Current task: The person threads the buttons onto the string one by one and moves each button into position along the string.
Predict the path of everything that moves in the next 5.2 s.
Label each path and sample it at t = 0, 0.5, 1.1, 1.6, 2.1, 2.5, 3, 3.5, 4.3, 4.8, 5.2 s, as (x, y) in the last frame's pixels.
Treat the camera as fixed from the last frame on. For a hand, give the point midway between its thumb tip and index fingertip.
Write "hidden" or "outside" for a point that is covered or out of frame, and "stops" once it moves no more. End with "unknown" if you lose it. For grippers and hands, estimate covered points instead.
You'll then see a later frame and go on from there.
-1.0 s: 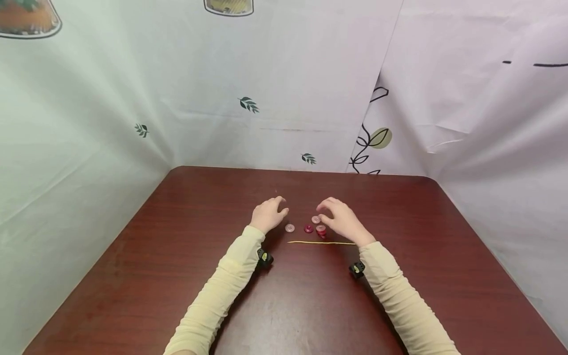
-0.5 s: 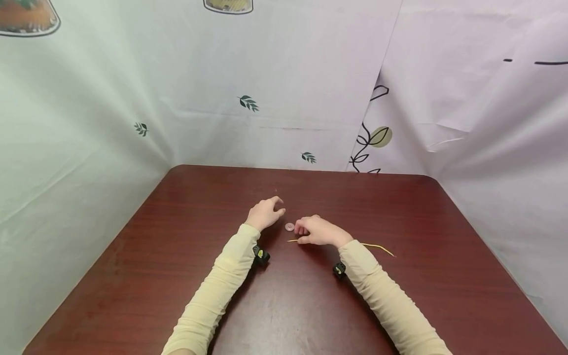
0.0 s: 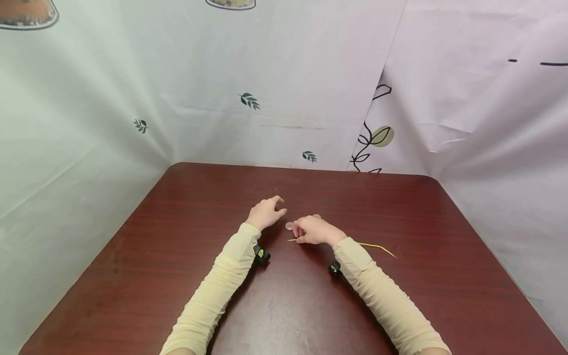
yellow string: (364, 244) (366, 245) (370, 238) (350, 232) (350, 230) (351, 229) (353, 229) (356, 226) (353, 220) stops
pale pink button: (289, 226) (289, 226) (290, 226) (290, 227) (292, 230) (292, 226) (294, 218) (296, 211) (300, 210) stops
left hand: (281, 208) (284, 212) (288, 227) (287, 231) (287, 233) (288, 230) (292, 222) (294, 214) (299, 214) stops
right hand: (293, 243) (297, 241) (301, 235) (299, 229) (301, 229) (301, 228) (304, 225) (306, 220) (306, 212) stops

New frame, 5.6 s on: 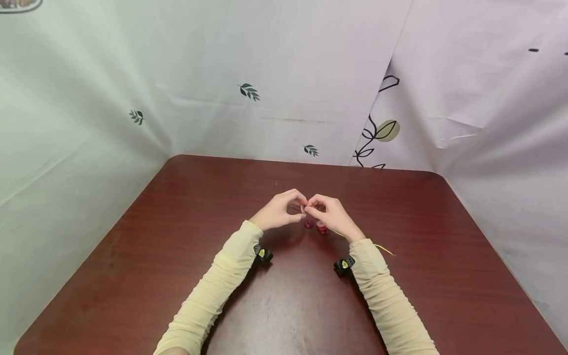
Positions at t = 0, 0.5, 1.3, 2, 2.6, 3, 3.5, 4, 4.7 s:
yellow string: (341, 235) (339, 234) (338, 235) (333, 230) (325, 222) (324, 223) (322, 225) (322, 226) (325, 230)
pale pink button: (303, 209) (303, 207) (308, 208) (313, 212) (326, 221) (337, 226) (344, 230) (350, 233) (350, 234)
left hand: (302, 213) (302, 210) (301, 209) (286, 205) (280, 211) (273, 212) (265, 213) (263, 215) (273, 212)
right hand: (302, 211) (301, 211) (303, 209) (309, 213) (325, 224) (337, 228) (343, 232) (350, 235) (347, 220)

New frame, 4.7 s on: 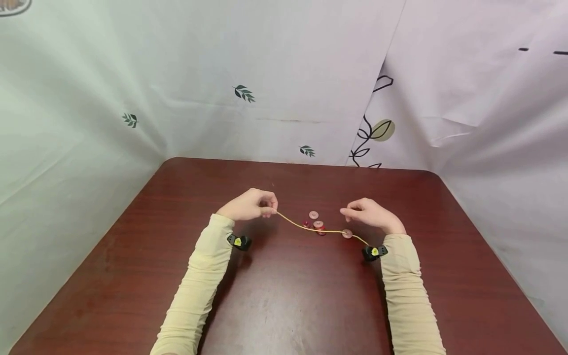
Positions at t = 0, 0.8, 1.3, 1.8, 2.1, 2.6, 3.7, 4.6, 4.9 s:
left hand: (269, 214) (294, 212) (298, 214) (305, 237) (300, 238) (298, 238) (297, 234) (296, 224) (296, 222)
right hand: (343, 220) (295, 217) (304, 215) (306, 217) (306, 218) stops

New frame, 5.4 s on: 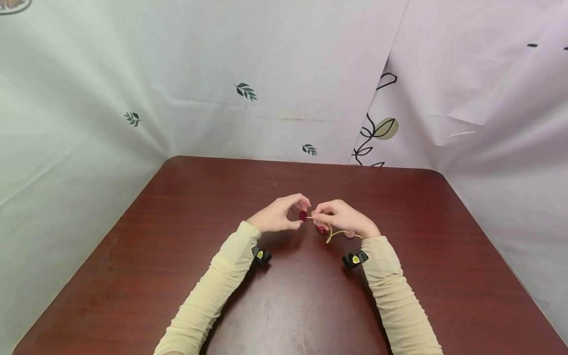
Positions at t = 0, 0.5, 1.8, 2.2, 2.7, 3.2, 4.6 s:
dark red button: (303, 216) (304, 215) (308, 214) (309, 210) (310, 211) (311, 210) (329, 209)
right hand: (312, 223) (311, 224) (308, 221) (309, 213) (308, 214) (307, 209) (328, 210)

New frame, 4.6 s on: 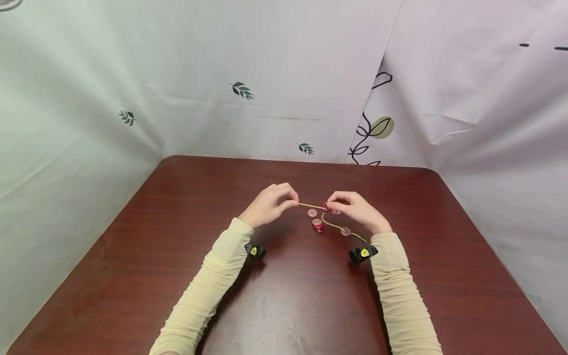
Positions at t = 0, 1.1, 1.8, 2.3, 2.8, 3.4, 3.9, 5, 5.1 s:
dark red button: (326, 208) (341, 218) (346, 227) (346, 229) stops
left hand: (293, 205) (284, 198) (282, 195) (282, 195) (283, 197) (286, 198) (290, 202) (307, 213) (308, 216)
right hand: (324, 208) (340, 221) (346, 229) (347, 231) (347, 228) (313, 206) (295, 206) (307, 210) (308, 210)

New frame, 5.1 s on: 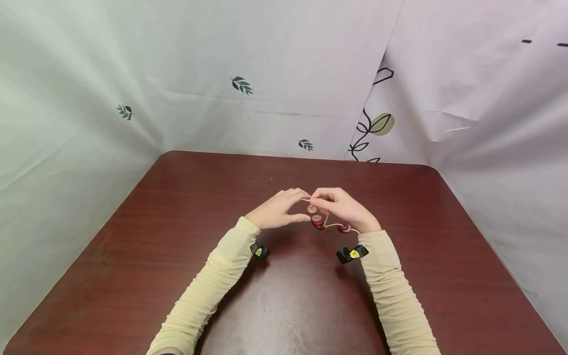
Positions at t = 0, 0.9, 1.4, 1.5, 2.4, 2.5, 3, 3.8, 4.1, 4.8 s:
pale pink button: (316, 218) (317, 219) (309, 224) (308, 226) (299, 231) (298, 231) (299, 221) (301, 201) (302, 199) (305, 199)
left hand: (308, 212) (315, 235) (310, 233) (308, 235) (297, 235) (296, 235) (298, 223) (300, 204) stops

